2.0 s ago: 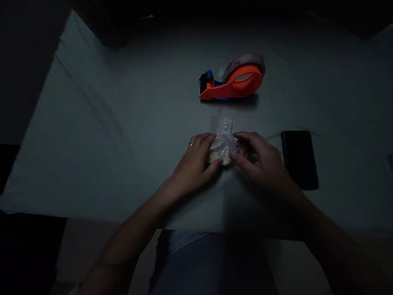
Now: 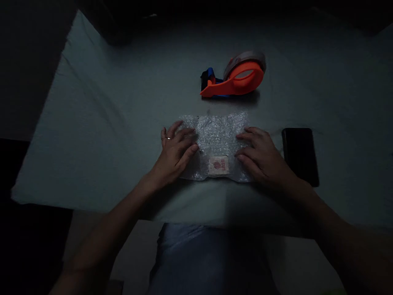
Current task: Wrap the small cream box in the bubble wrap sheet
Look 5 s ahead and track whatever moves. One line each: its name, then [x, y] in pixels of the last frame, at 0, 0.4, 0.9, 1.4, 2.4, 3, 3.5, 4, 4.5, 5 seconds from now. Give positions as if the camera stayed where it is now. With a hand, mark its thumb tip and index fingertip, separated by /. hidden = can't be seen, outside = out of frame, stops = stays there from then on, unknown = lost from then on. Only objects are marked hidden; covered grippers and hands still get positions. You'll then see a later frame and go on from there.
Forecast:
small cream box with red print: [219, 166] [219, 166] [217, 166] [272, 159] [219, 166] stops
clear bubble wrap sheet: [216, 147] [216, 161] [215, 159] [215, 159] [217, 159] [218, 158] [219, 148] [219, 146] [220, 148] [230, 147]
left hand: [195, 146]/[198, 148] [201, 202]/[197, 201] [230, 218]/[238, 208] [227, 212]/[241, 202] [230, 215]/[242, 204] [210, 193]/[213, 188] [211, 160]/[207, 164] [211, 160]/[207, 165] [195, 161]/[187, 169] [213, 162]/[216, 157]
right hand: [241, 156]/[237, 157] [247, 192]/[250, 195] [228, 178]/[224, 175] [277, 170]/[282, 165] [231, 193]/[229, 185] [249, 186]/[246, 190] [241, 162]/[240, 163] [223, 181]/[215, 172] [222, 177]/[210, 169] [223, 186]/[214, 174]

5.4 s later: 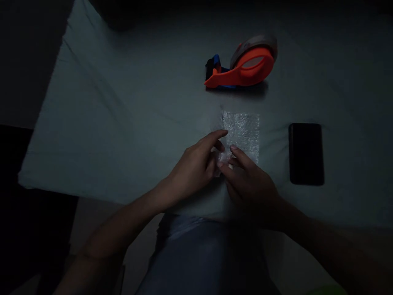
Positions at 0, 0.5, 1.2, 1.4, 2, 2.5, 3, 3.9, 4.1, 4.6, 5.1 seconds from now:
small cream box with red print: [224, 162] [224, 162] [224, 162] [224, 162] [226, 163] [224, 166] [225, 166] [225, 163] [226, 152] [222, 167] [223, 169]
clear bubble wrap sheet: [236, 142] [235, 146] [234, 143] [233, 144] [234, 141] [224, 142] [225, 145] [223, 138] [228, 132] [228, 141] [226, 143]
left hand: [214, 157]/[228, 135] [221, 175]/[224, 174] [223, 174]/[225, 173] [222, 174]/[225, 173] [225, 175]/[228, 173] [217, 173]/[229, 168] [221, 172]/[227, 167] [224, 170]/[230, 161] [223, 146]/[226, 142] [227, 138]/[226, 139] [223, 142]/[227, 134]
right hand: [232, 180]/[219, 167] [262, 166]/[265, 153] [250, 166]/[253, 170] [248, 163]/[249, 163] [241, 166]/[250, 157] [234, 176]/[228, 157] [238, 180]/[235, 163] [235, 169]/[224, 153] [227, 161]/[224, 139] [229, 173]/[225, 171] [228, 174]/[223, 172]

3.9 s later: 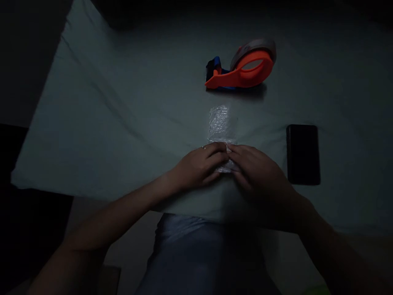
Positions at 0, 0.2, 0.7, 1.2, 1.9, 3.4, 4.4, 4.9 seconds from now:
small cream box with red print: [225, 162] [226, 152] [222, 166] [223, 168] [222, 149] [229, 159] [222, 153] [227, 157]
clear bubble wrap sheet: [222, 138] [227, 132] [227, 141] [225, 143] [219, 135] [228, 155] [221, 150] [224, 152]
left hand: [224, 169]/[230, 160] [223, 146]/[226, 142] [227, 138]/[226, 139] [223, 142]/[227, 134] [214, 129]/[203, 119] [237, 143]/[235, 147] [217, 163]/[226, 130] [227, 152]/[224, 149]
right hand: [235, 168]/[224, 152] [227, 160]/[224, 139] [228, 173]/[224, 171] [227, 174]/[222, 172] [228, 157]/[218, 141] [239, 152]/[233, 152] [246, 146]/[243, 131] [239, 152]/[232, 146]

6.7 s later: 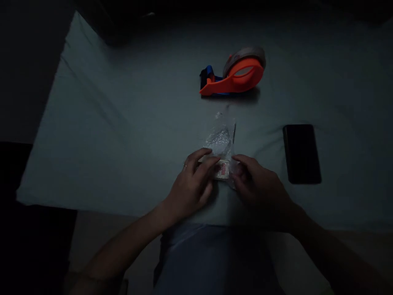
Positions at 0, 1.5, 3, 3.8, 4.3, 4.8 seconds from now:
small cream box with red print: [221, 169] [219, 167] [274, 166] [216, 168] stops
clear bubble wrap sheet: [221, 151] [218, 151] [213, 164] [213, 164] [213, 164] [217, 163]
left hand: [208, 177]/[220, 159] [195, 147]/[197, 152] [235, 226]/[245, 208] [240, 217]/[248, 198] [236, 214]/[245, 199] [210, 205]/[221, 192]
right hand: [236, 172]/[230, 157] [243, 160]/[240, 158] [276, 176]/[282, 159] [222, 175]/[213, 170] [236, 188]/[235, 179] [238, 202]/[230, 191]

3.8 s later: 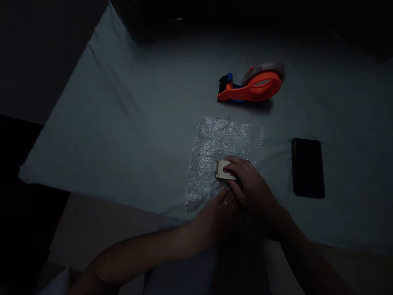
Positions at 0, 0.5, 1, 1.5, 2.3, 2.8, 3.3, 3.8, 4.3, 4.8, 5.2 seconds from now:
small cream box with red print: [226, 170] [229, 170] [229, 170] [229, 170] [229, 170] [229, 170] [234, 171] [232, 171] [232, 170] stops
clear bubble wrap sheet: [223, 164] [223, 164] [227, 165] [233, 153] [230, 151] [236, 150] [245, 151] [243, 154] [243, 152] stops
left hand: [244, 222]/[254, 204] [240, 218]/[250, 205] [215, 206]/[228, 194] [216, 165]/[217, 168] [200, 165]/[194, 163] [206, 164]/[203, 165] [225, 163]/[238, 153] [224, 181]/[233, 179] [224, 182]/[232, 179] [229, 180]/[234, 177] [232, 181]/[235, 176]
right hand: [232, 177]/[224, 171] [245, 192]/[245, 183] [243, 207]/[236, 195] [254, 176]/[252, 175] [229, 183]/[223, 171] [227, 184]/[221, 171] [231, 187]/[229, 171] [253, 181]/[257, 165] [258, 177]/[268, 164] [254, 177]/[267, 163] [250, 171]/[260, 158]

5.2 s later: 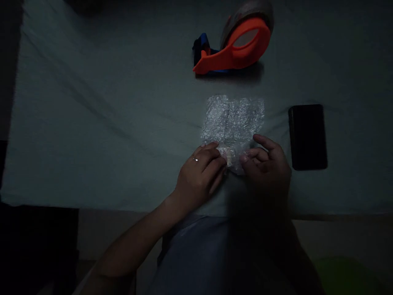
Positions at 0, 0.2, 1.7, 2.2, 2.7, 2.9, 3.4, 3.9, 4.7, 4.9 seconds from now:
small cream box with red print: [225, 157] [222, 158] [219, 163] [219, 164] [217, 155] [217, 155] [217, 146] [218, 145] [222, 134] [230, 149]
clear bubble wrap sheet: [232, 133] [223, 129] [214, 136] [216, 136] [215, 132] [215, 133] [213, 126] [214, 128] [220, 125] [230, 142]
left hand: [223, 169]/[226, 163] [222, 169]/[229, 164] [215, 166]/[222, 165] [212, 165]/[220, 163] [212, 147]/[212, 142] [215, 147]/[213, 143] [215, 134]/[211, 137] [208, 118]/[198, 116] [227, 135]/[224, 114] [232, 150]/[236, 127]
right hand: [241, 155]/[253, 138] [231, 157]/[238, 138] [228, 171]/[220, 154] [230, 168]/[217, 153] [227, 157]/[212, 144] [225, 150]/[213, 140] [229, 150]/[214, 131] [227, 148]/[212, 132] [231, 125]/[233, 109] [238, 126]/[242, 102]

